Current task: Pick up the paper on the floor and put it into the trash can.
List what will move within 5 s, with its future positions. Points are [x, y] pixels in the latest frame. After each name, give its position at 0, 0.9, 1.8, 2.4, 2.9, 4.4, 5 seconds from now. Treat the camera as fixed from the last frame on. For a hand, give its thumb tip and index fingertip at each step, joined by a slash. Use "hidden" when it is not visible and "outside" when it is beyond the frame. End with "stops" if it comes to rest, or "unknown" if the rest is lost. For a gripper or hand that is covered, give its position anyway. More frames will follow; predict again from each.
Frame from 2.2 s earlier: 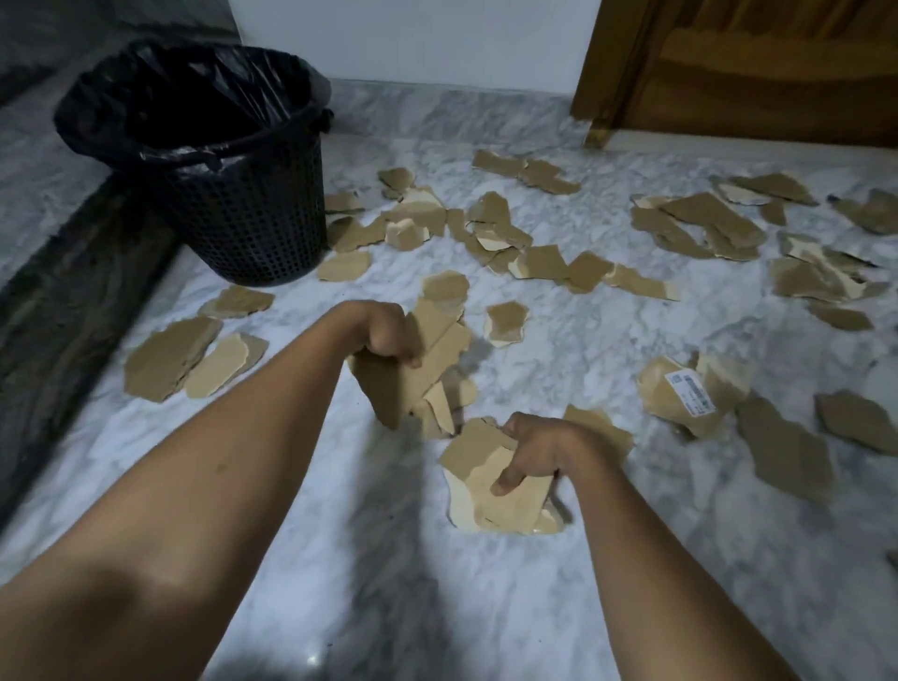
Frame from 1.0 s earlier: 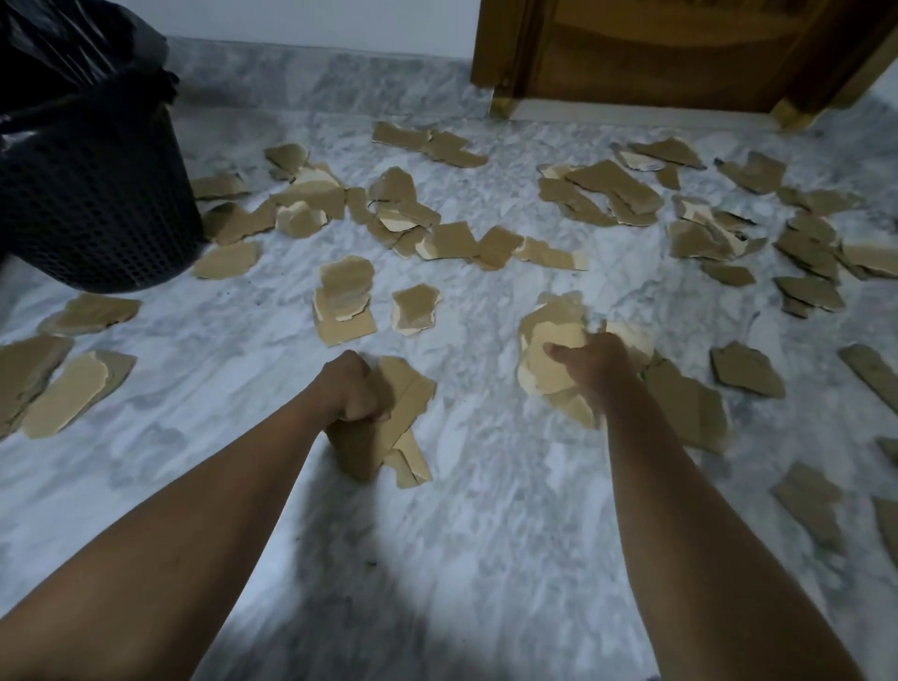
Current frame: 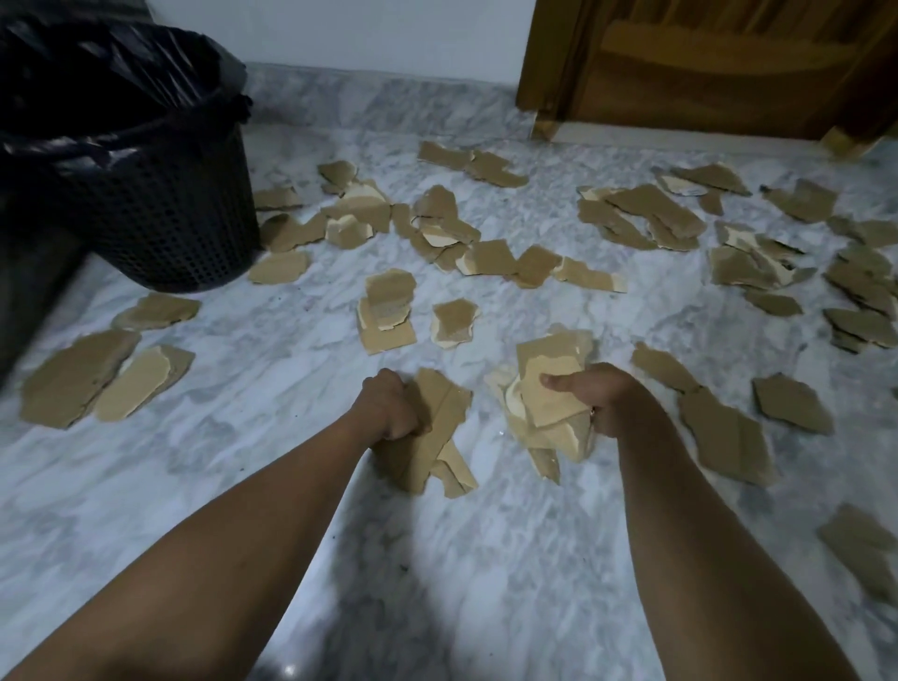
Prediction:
bunch of brown cardboard scraps: [428, 433] [235, 161] hidden hidden hidden hidden hidden
bunch of pale cardboard scraps: [550, 399] [377, 179] [165, 128] stops
bunch of brown cardboard scraps: [76, 376] [76, 376] [76, 376] [78, 363] [100, 372] [242, 385] [352, 347]
bunch of pale cardboard scraps: [143, 381] [143, 381] [143, 381] [136, 386] [172, 377] [401, 295] [424, 325]
left hand: [425, 419]/[396, 393] [238, 151]/[231, 158] outside [92, 385]/[95, 375] [84, 391]/[37, 355] [251, 368]/[223, 342] [356, 334]/[342, 311]
right hand: [524, 378]/[550, 383] [315, 141]/[333, 143] [78, 67]/[102, 61] [147, 392]/[131, 371] [180, 385]/[186, 346] [391, 281]/[401, 297] [406, 326]/[440, 287]

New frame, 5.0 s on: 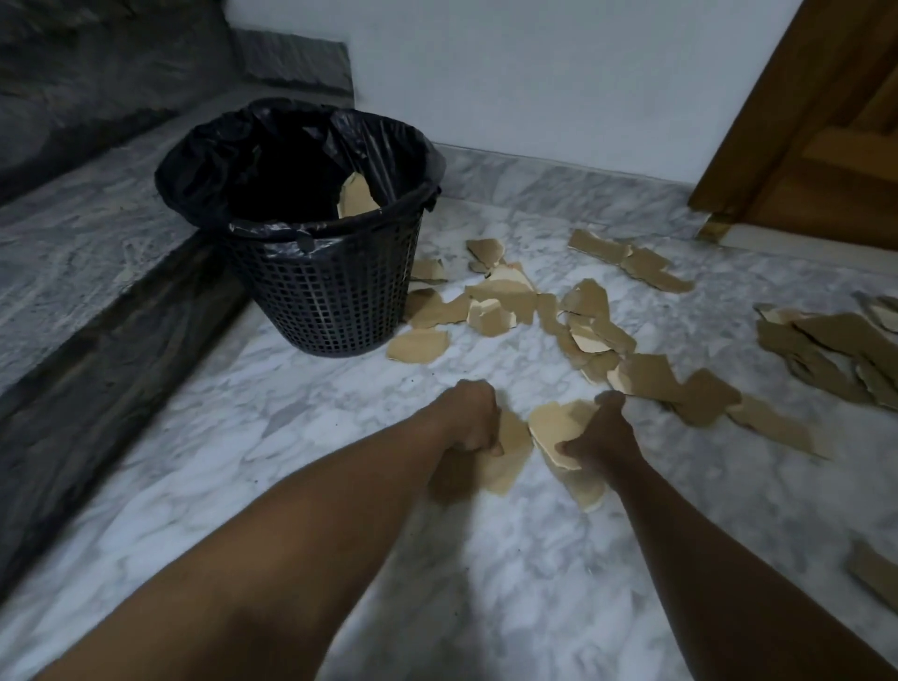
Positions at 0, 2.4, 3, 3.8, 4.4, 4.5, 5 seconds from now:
black trash can with liner: [312, 229] [312, 229] [312, 229] [312, 229] [336, 220] [364, 184] [755, 84]
bunch of brown cardboard scraps: [484, 456] [438, 414] [416, 552] [272, 102] [316, 208] hidden hidden
bunch of pale cardboard scraps: [568, 447] [464, 307] [465, 443] [338, 10] [355, 208] hidden hidden
left hand: [498, 449]/[483, 415] [448, 412]/[446, 365] [409, 523]/[395, 501] [224, 49]/[208, 66] [255, 208]/[256, 207] [291, 193]/[289, 189] [687, 140]/[646, 96]
right hand: [552, 447]/[597, 407] [455, 281]/[476, 278] [448, 422]/[481, 406] [343, 37]/[364, 21] [406, 212]/[410, 211] [438, 194]/[439, 189] [828, 151]/[841, 149]

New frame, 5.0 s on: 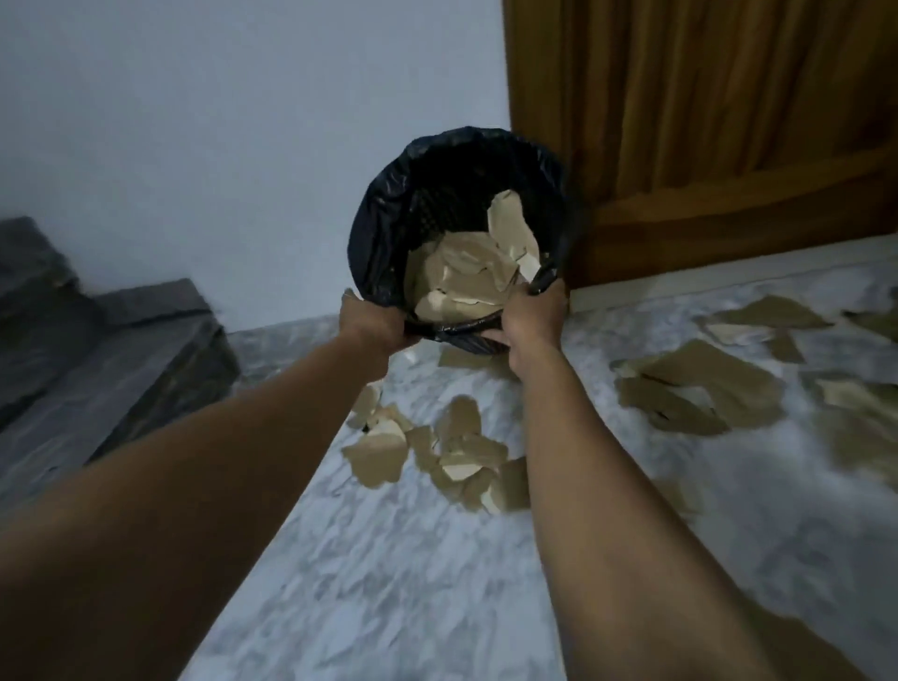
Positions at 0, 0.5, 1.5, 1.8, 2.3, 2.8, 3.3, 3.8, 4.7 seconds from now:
black trash can with liner: [463, 241] [607, 273] [592, 284] stops
bunch of torn cardboard pieces: hidden [461, 478] [461, 478] [461, 478] [454, 469] [471, 487] [481, 482] [488, 495] [495, 492]
bunch of torn cardboard pieces: hidden [520, 492] [520, 492] [520, 492] [496, 488] [533, 492] [568, 480] [545, 521] [585, 512]
left hand: [407, 316]/[373, 287] [538, 327]/[538, 319] [480, 356]/[467, 355] [433, 422]/[439, 406] [433, 468]/[441, 438] [460, 501]/[464, 459] [466, 495]/[483, 467] [463, 515]/[499, 456] [483, 483]/[497, 459]
right hand: [520, 284]/[539, 271] [625, 321]/[641, 311] [514, 366]/[530, 365] [458, 445]/[479, 433] [462, 427]/[464, 432] [505, 470]/[533, 470] [547, 445]/[554, 459] [508, 486]/[555, 486] [550, 487]/[579, 473]

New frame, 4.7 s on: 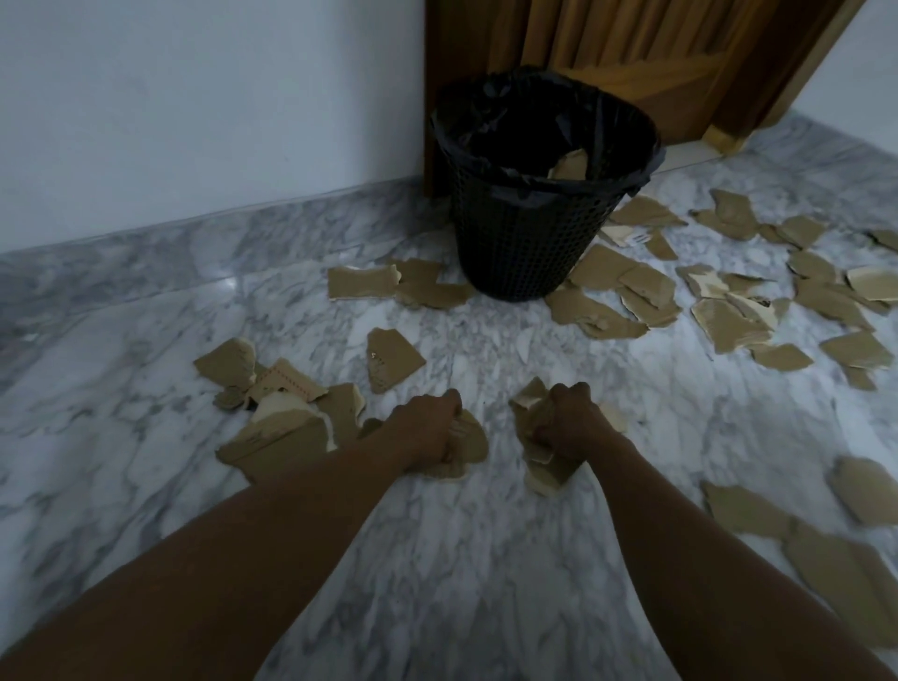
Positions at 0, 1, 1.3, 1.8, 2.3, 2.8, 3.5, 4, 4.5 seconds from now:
bunch of torn cardboard pieces: [452, 442] [274, 465] [308, 472] [307, 470] [280, 493] [223, 424] [265, 448] [239, 422] [232, 395]
bunch of torn cardboard pieces: [547, 438] [522, 449] [463, 467] [467, 454] [419, 457] [316, 444] [318, 431] [344, 367] [345, 362]
left hand: [450, 442]/[457, 408] [307, 464]/[310, 445] [342, 461]/[344, 441] [340, 464]/[351, 431] [329, 461]/[334, 424] [293, 402]/[270, 391] [327, 415]/[317, 396] [299, 404]/[286, 408] [279, 382]/[244, 369]
right hand: [530, 428]/[550, 404] [514, 433]/[552, 413] [461, 451]/[502, 416] [471, 445]/[490, 409] [432, 457]/[454, 444] [346, 430]/[378, 396] [341, 422]/[383, 393] [357, 365]/[408, 346] [366, 360]/[395, 343]

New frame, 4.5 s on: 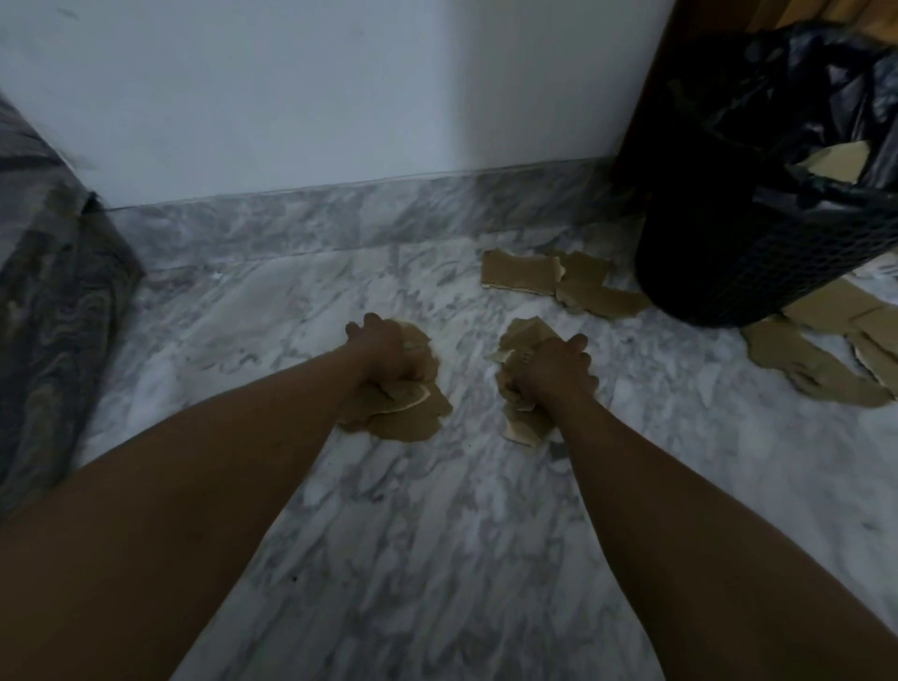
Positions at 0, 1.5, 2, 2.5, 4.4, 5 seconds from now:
black trash can with liner: [769, 183] [769, 183] outside outside outside outside
bunch of torn cardboard pieces: [400, 390] outside hidden hidden hidden hidden
bunch of torn cardboard pieces: [529, 382] outside hidden hidden hidden hidden
stack of brown cardboard pieces: [519, 272] [519, 272] [519, 272] [519, 272] [524, 279] [631, 330]
stack of brown cardboard pieces: [596, 286] [596, 286] [596, 286] [596, 286] [580, 293] [692, 319]
left hand: [423, 368]/[389, 345] outside unknown
right hand: [515, 364]/[548, 349] outside unknown

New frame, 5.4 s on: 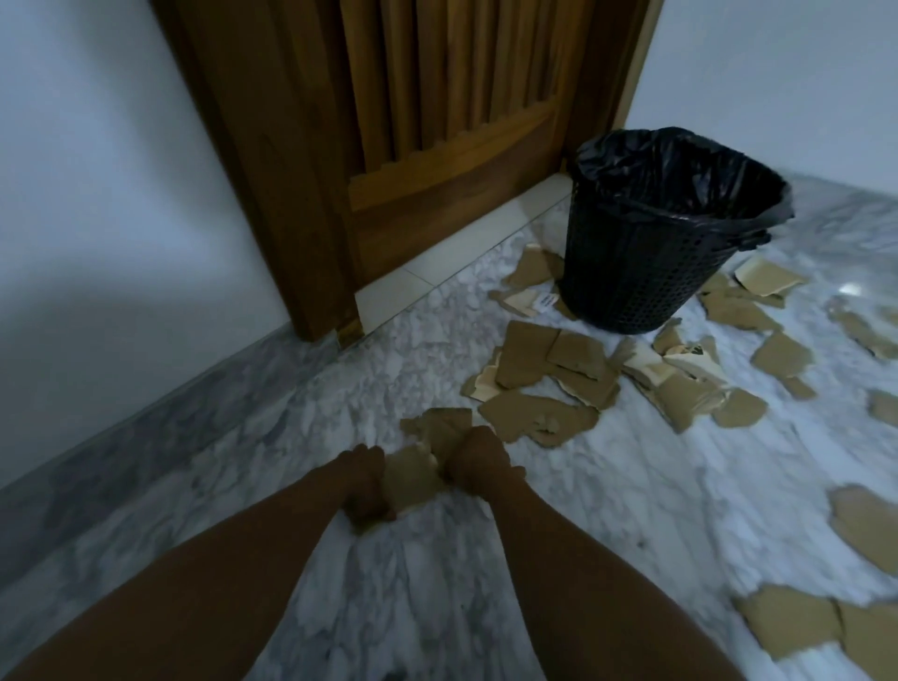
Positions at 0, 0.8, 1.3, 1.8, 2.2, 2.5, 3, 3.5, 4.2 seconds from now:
stack of brown cardboard pieces: [400, 484] [590, 457] [562, 456] [589, 455] [573, 471] [643, 322] [729, 142] hidden hidden
stack of brown cardboard pieces: [446, 433] [682, 503] [657, 472] [723, 495] [701, 492] [732, 327] [727, 145] hidden hidden
left hand: [393, 505]/[375, 460] [570, 460]/[566, 449] [549, 466]/[535, 446] [593, 459]/[567, 422] [582, 458]/[551, 422] [629, 326]/[614, 293] [750, 82]/[702, 72] [581, 191]/[574, 189] [536, 356]/[542, 312]
right hand: [451, 459]/[463, 448] [667, 535]/[690, 527] [629, 470]/[636, 463] [711, 475]/[739, 486] [687, 470]/[728, 463] [727, 329]/[759, 294] [756, 83]/[762, 91] [692, 117]/[684, 123] [571, 363]/[579, 328]

